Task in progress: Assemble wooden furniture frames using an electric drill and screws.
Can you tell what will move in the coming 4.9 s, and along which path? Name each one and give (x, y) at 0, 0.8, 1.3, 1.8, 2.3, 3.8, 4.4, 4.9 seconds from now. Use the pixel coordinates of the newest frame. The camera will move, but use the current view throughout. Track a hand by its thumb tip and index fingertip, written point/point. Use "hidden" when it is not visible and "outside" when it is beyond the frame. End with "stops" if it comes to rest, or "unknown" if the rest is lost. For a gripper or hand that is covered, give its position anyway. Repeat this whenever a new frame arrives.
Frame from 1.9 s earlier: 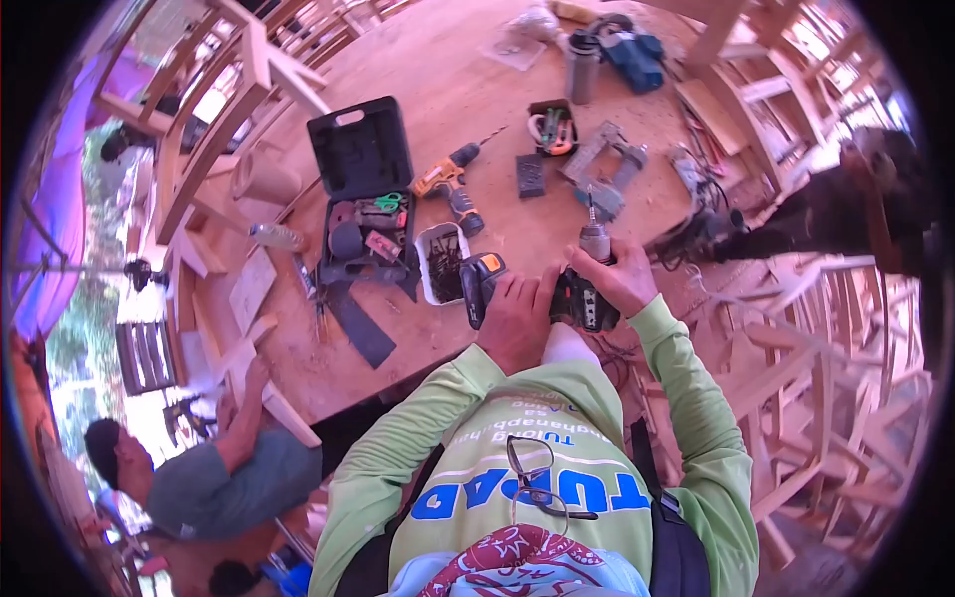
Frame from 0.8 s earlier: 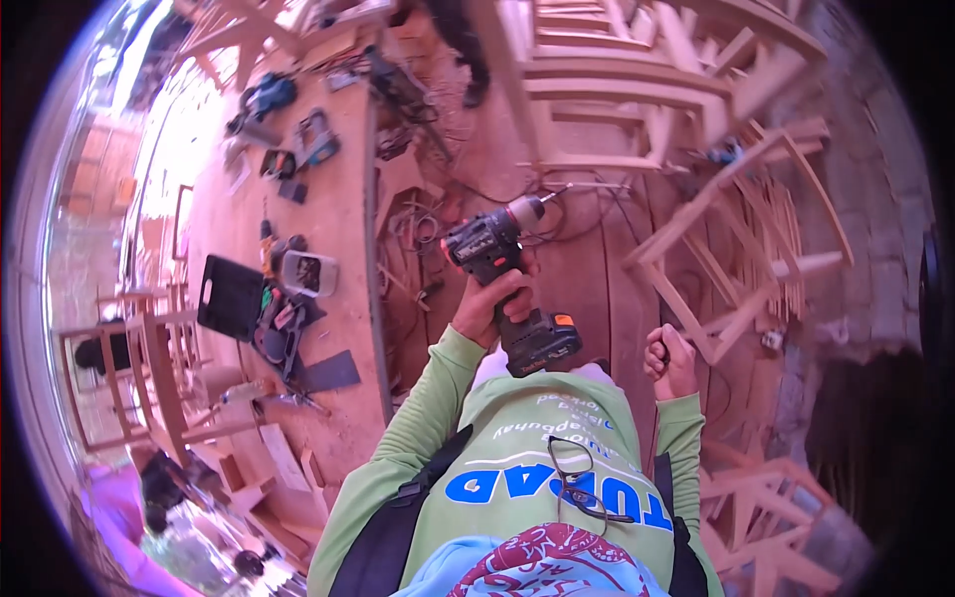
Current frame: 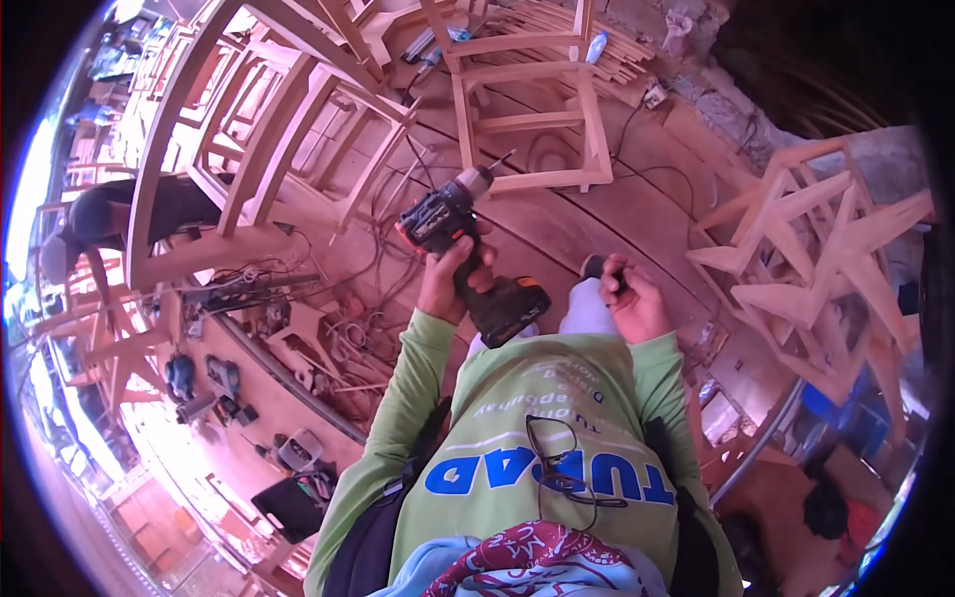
black and orange cordless drill: (460, 246) (575, 181) (583, 119) (610, 93) (607, 112) (554, 110) (535, 120) (534, 117)
left hand: (467, 239)/(483, 224) (584, 170)/(581, 166) (612, 118)/(595, 112) (634, 80)/(608, 80) (619, 92)/(607, 95) (556, 94)/(554, 102) (529, 117)/(529, 115) (526, 118)/(525, 114)
right hand: (628, 270)/(614, 257) (690, 150)/(677, 142) (662, 81)/(653, 71) (622, 56)/(618, 55) (598, 70)/(601, 71) (525, 69)/(526, 71) (486, 91)/(488, 95) (473, 93)/(475, 98)

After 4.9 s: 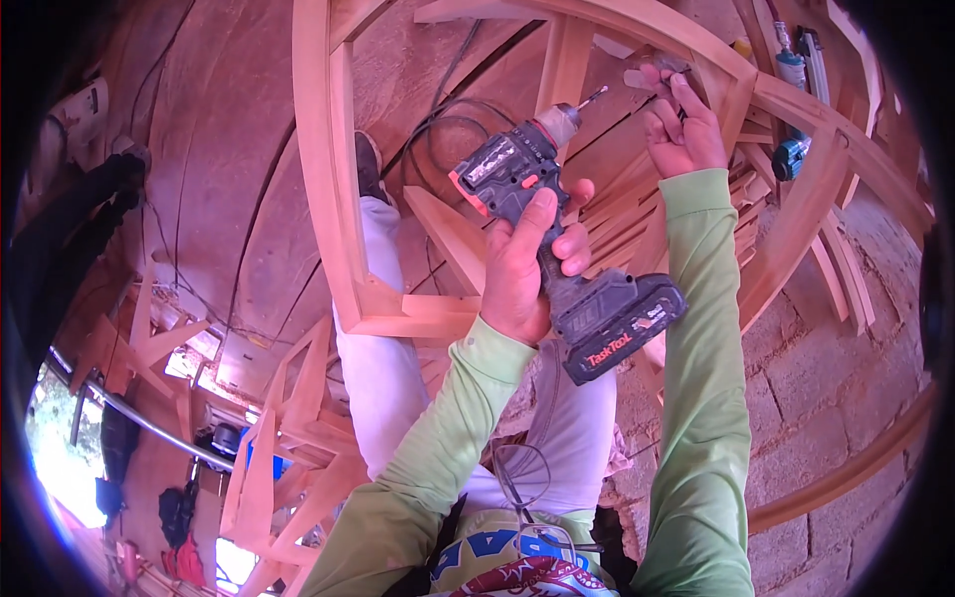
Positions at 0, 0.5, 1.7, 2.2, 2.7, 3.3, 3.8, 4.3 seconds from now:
black and orange cordless drill: (537, 216) (575, 204) (595, 185) (593, 185) (593, 185) (591, 180) (580, 163) (582, 167)
left hand: (543, 192)/(560, 189) (547, 168)/(588, 171) (582, 151)/(621, 161) (583, 153)/(618, 164) (579, 154)/(616, 164) (579, 149)/(607, 161) (585, 146)/(606, 143) (603, 162)/(618, 156)

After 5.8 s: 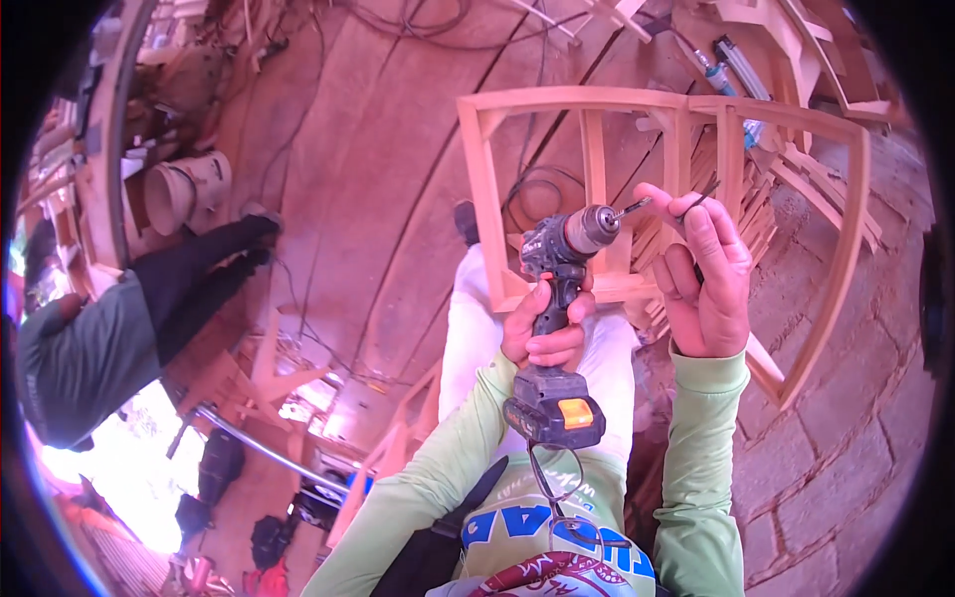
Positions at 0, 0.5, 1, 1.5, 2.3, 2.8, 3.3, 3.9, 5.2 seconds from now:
black and orange cordless drill: (564, 284) (470, 363) (403, 525) (389, 565) (362, 546) (244, 431) (326, 481) (478, 395) (617, 191)
black screw: (701, 199) (785, 368) (666, 559) (647, 562) (586, 578) (355, 482) (500, 410) (588, 281) (651, 116)
left hand: (536, 280)/(588, 279) (435, 349)/(504, 365) (407, 549)/(443, 496) (404, 584)/(427, 548) (383, 560)/(393, 538) (269, 463)/(263, 442) (345, 499)/(360, 452) (495, 407)/(508, 388) (624, 184)/(629, 181)
right hand: (703, 209)/(681, 201) (772, 394)/(754, 369) (671, 555)/(653, 562) (645, 564)/(632, 554) (590, 576)/(558, 573) (398, 507)/(346, 480) (537, 413)/(515, 394) (610, 280)/(597, 276) (650, 114)/(645, 117)

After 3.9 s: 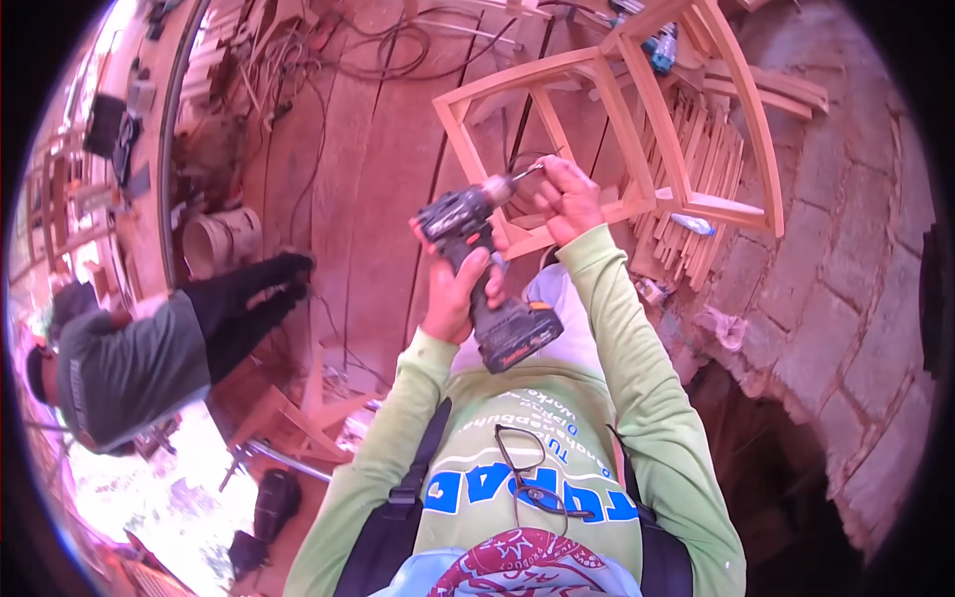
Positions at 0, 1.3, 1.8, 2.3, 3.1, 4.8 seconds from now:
black and orange cordless drill: (473, 251) (569, 133) (569, 129) (569, 127) (572, 127) (582, 122)
black screw: (539, 164) (580, 74) (578, 74) (578, 73) (564, 72) (568, 69)
left hand: (486, 252)/(498, 247) (571, 125)/(576, 123) (572, 121)/(577, 118) (574, 120)/(575, 117) (575, 118)/(579, 116) (582, 115)/(585, 112)
right hand: (553, 157)/(543, 159) (578, 73)/(576, 77) (578, 67)/(576, 71) (579, 67)/(577, 71) (586, 35)/(580, 32) (580, 26)/(576, 23)

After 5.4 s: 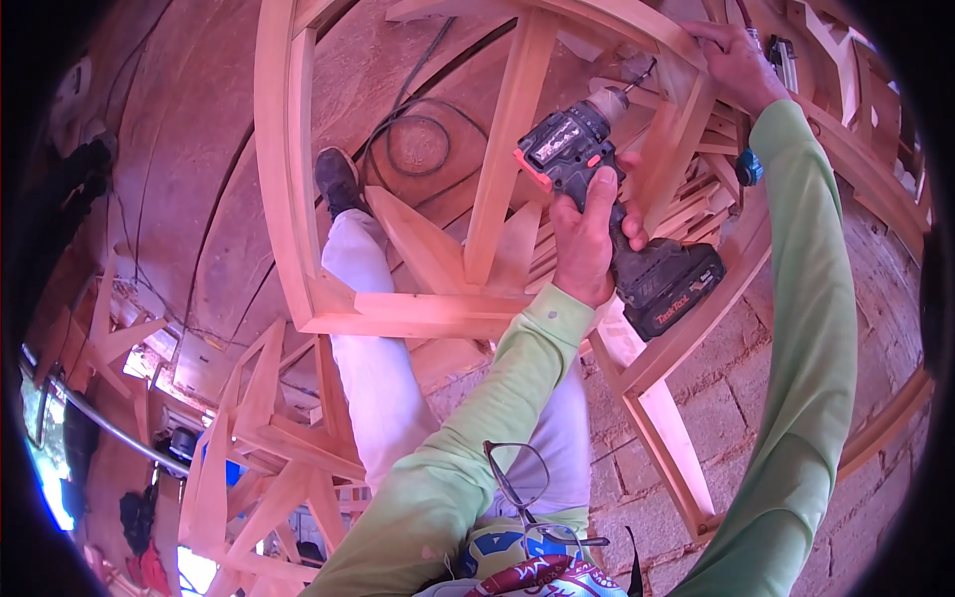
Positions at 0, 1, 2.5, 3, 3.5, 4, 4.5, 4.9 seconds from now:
black and orange cordless drill: (594, 182) (642, 196) (624, 191) (614, 191) (615, 191) (623, 188) (618, 189) (615, 189)
left hand: (612, 170)/(622, 165) (627, 164)/(650, 158) (621, 165)/(630, 155) (615, 161)/(624, 164) (619, 163)/(627, 167) (634, 162)/(642, 170) (624, 163)/(636, 168) (627, 166)/(636, 166)

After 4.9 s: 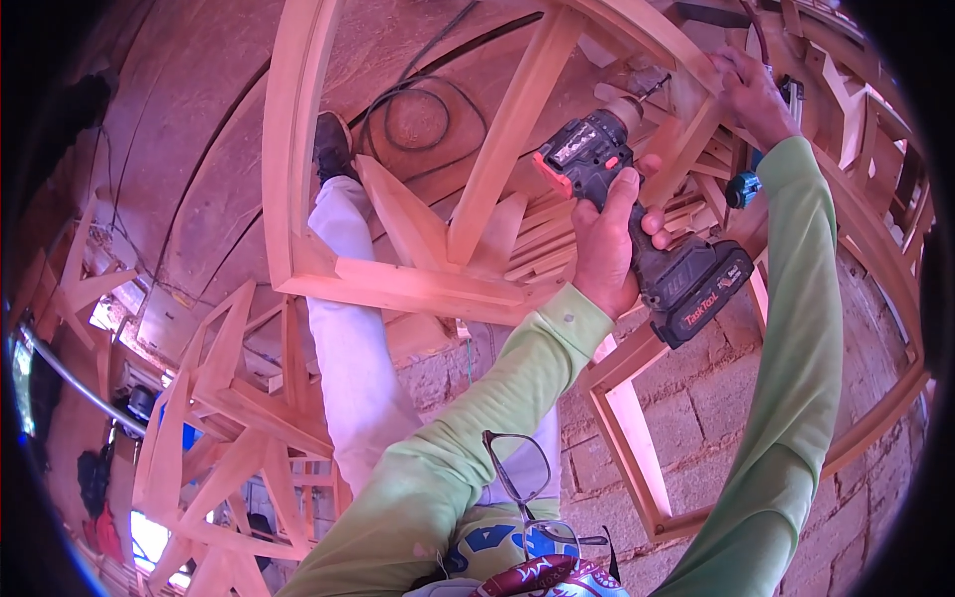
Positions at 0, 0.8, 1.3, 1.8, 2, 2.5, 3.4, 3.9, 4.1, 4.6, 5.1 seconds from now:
left hand: (631, 168)/(637, 170) (608, 159)/(630, 171) (609, 156)/(625, 175) (631, 167)/(640, 175) (641, 169)/(647, 173) (635, 165)/(650, 169) (631, 166)/(643, 168) (633, 179)/(653, 176) (636, 176)/(656, 172) (631, 182)/(646, 178) (630, 181)/(645, 175)
right hand: (720, 59)/(712, 48) (719, 61)/(709, 55) (716, 58)/(709, 53) (717, 61)/(709, 55) (720, 65)/(712, 55) (722, 61)/(712, 46) (711, 15)/(703, 15) outside outside stops

